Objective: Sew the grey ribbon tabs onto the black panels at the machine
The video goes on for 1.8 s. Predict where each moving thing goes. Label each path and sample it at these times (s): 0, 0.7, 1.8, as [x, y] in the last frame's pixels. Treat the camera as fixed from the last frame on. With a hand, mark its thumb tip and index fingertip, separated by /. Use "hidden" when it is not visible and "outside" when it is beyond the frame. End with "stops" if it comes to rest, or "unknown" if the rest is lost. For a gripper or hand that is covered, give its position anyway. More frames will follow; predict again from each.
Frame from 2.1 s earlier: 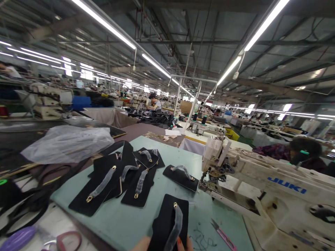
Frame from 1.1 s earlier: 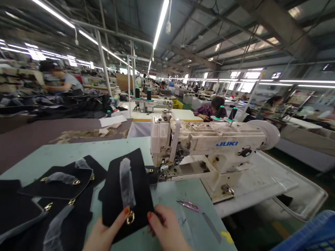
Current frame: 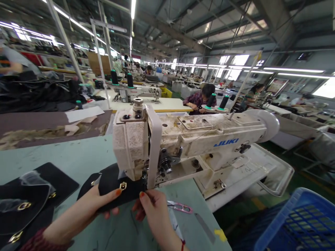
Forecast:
right hand: [142, 190]/[138, 203] [141, 183]/[137, 197] [252, 110]/[260, 113]

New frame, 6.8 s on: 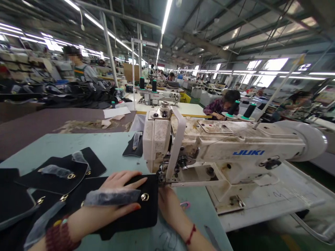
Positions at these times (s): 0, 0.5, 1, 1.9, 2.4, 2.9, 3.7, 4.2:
black panel with grey ribbon handle: [118, 204] [113, 206] [116, 196] [121, 191] [119, 192] [121, 187] [129, 191] [123, 188]
left hand: [136, 200]/[146, 180] [138, 199]/[145, 183] [141, 191]/[145, 175] [145, 186]/[147, 177] [146, 185]/[148, 178] unknown
right hand: [154, 188]/[152, 192] [155, 198]/[154, 213] [157, 190]/[155, 203] [156, 195]/[152, 212] [157, 193]/[153, 212] [157, 189]/[155, 207] [156, 180]/[155, 198] [156, 184]/[155, 199]

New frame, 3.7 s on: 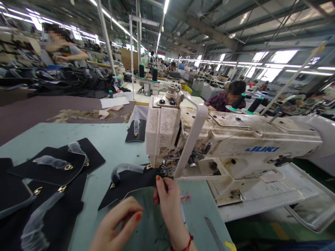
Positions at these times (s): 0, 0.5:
black panel with grey ribbon handle: [130, 184] [123, 181]
left hand: [137, 203]/[141, 205] [150, 180]/[145, 196]

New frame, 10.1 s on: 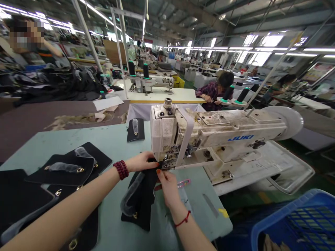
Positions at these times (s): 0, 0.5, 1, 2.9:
black panel with grey ribbon handle: [141, 195] [151, 209] [158, 209] [159, 210]
left hand: [160, 166]/[163, 162] [161, 166]/[162, 168] [162, 165]/[163, 166] [162, 178]/[163, 178]
right hand: [158, 170]/[155, 179] [160, 169]/[162, 181] [161, 168]/[164, 179] [165, 192]/[164, 196]

